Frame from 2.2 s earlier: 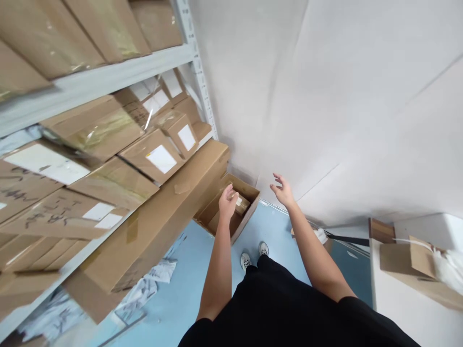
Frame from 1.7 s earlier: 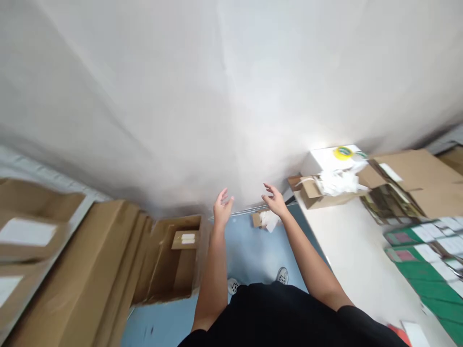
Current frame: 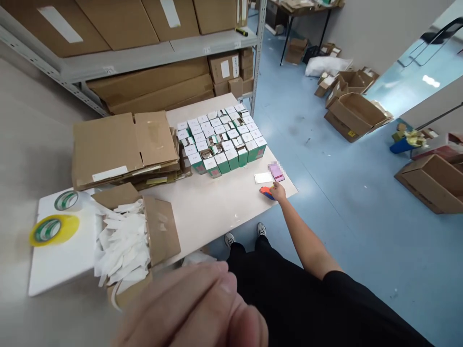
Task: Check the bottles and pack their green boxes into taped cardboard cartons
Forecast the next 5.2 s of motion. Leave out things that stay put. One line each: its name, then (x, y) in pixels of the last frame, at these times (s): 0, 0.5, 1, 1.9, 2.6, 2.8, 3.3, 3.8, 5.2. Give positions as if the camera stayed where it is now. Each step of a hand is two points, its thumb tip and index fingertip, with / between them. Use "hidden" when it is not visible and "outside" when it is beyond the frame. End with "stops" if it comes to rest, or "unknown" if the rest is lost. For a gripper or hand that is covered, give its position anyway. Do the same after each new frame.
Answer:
orange and blue tape dispenser: (268, 193) (270, 190) (262, 182) (248, 169) (251, 177) (244, 176) (201, 179) (91, 247) (53, 265)
right hand: (270, 188)/(271, 183) (271, 199)/(271, 195) (266, 188)/(264, 184) (256, 177)/(248, 172) (258, 184)/(250, 178) (251, 184)/(245, 178) (205, 190)/(206, 185) (104, 252)/(103, 244) (174, 188)/(170, 181)

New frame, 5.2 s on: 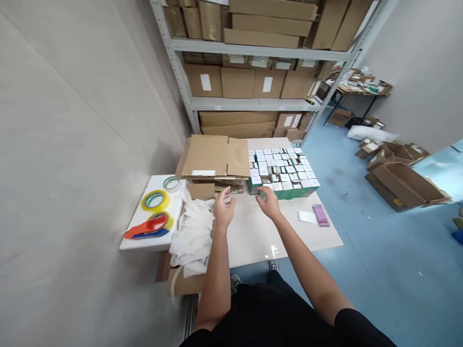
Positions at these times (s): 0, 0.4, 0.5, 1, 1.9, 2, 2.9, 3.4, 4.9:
small green and white box: (266, 191) (266, 191) (266, 191) (262, 190) (261, 218) (260, 220) stops
left hand: (233, 196)/(230, 187) (265, 188)/(263, 182) (266, 187)/(265, 182) (263, 192)/(261, 188) (259, 219)/(256, 210) (258, 221)/(256, 213) (263, 226)/(260, 216) (263, 226)/(262, 215) (257, 229)/(258, 214)
right hand: (258, 195)/(255, 189) (280, 187)/(279, 180) (279, 187)/(278, 179) (272, 193)/(269, 185) (266, 218)/(266, 216) unknown

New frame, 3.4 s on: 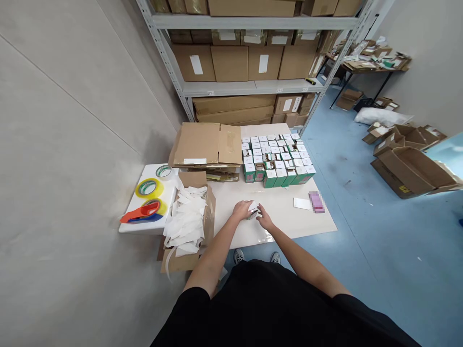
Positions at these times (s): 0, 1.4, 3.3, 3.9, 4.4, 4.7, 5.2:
cream bottle with metal lid: hidden (249, 208) (265, 180) (264, 179) (267, 175) (267, 174) (264, 173)
left hand: (254, 212)/(254, 202) (249, 216)/(250, 201) (249, 209)/(248, 192) (272, 174)/(251, 146) (273, 164)/(246, 140) (272, 166)/(247, 142) (269, 166)/(239, 144)
right hand: (257, 219)/(257, 203) (253, 209)/(256, 206) (263, 169)/(265, 158) (269, 176)/(266, 152) unknown

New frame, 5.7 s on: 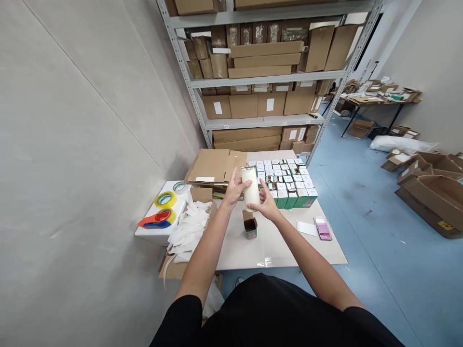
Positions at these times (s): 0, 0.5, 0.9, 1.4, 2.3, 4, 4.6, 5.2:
small green and white box: (250, 227) (250, 227) (250, 227) (251, 229) (248, 225) (239, 215) stops
cream bottle with metal lid: (250, 189) (248, 191) (247, 205) (247, 217) hidden hidden hidden hidden
left hand: (251, 181)/(235, 167) (250, 184)/(237, 168) (247, 197)/(247, 187) (248, 217)/(249, 209) unknown
right hand: (248, 205)/(262, 178) (246, 208)/(261, 181) (250, 219)/(254, 194) (256, 224)/(257, 226) (251, 234)/(251, 228) (244, 221)/(242, 211) (212, 215)/(210, 209) (165, 226)/(162, 224)

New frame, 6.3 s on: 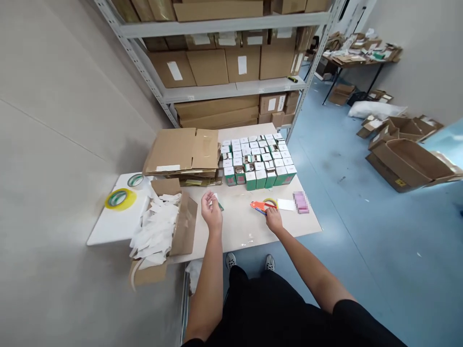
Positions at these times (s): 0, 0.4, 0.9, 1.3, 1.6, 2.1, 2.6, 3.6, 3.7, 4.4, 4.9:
orange and blue tape dispenser: (264, 206) (289, 220) stops
brown cardboard carton: (184, 151) (184, 151) (184, 151) (184, 151) (184, 151) (180, 153) (184, 154) (210, 132) (220, 137) (244, 196) (247, 208)
left hand: (214, 197)/(210, 192) (242, 201)/(238, 196) (256, 188)/(252, 181) (214, 189)/(208, 180) (180, 175)/(177, 168) (160, 163)/(159, 157) (159, 163)/(156, 161) (162, 150)/(161, 144) (174, 154)/(171, 148) (217, 205)/(207, 199) (225, 214)/(217, 204)
right hand: (268, 215)/(264, 213) (291, 227)/(288, 222) (283, 193)/(285, 183) (240, 181)/(239, 168) (212, 170)/(211, 158) (190, 167)/(191, 159) (190, 172)/(191, 165) (242, 138)/(253, 128) (252, 143)/(263, 134) (274, 197)/(279, 185) (269, 203)/(276, 188)

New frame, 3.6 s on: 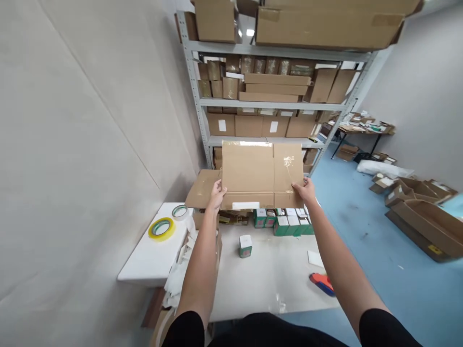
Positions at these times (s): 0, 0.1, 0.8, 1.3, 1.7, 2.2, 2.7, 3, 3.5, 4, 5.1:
orange and blue tape dispenser: (322, 283) (322, 283) (322, 283) (322, 283) (322, 283) (322, 283) (322, 283) (322, 283) (322, 283) hidden (333, 237)
brown cardboard carton: (262, 175) (270, 181) (284, 240) (286, 255) (291, 258) (291, 257) (290, 258) (291, 257) (287, 259) (284, 255) (289, 259)
left hand: (228, 187)/(224, 182) (237, 192)/(232, 186) (266, 248)/(254, 239) (272, 260)/(262, 247) (282, 277)/(276, 266) (281, 264)/(270, 254) (280, 265)/(262, 248) (283, 258)/(273, 234) (299, 278)/(286, 255) (291, 276)/(281, 252) (296, 274)/(287, 254)
right hand: (292, 184)/(300, 177) (303, 190)/(310, 183) (320, 248)/(322, 233) (316, 254)/(318, 237) (313, 255)/(314, 237) (322, 251)/(314, 248) (317, 267)/(319, 250) (315, 267)/(319, 251) (313, 265)/(319, 248) unknown

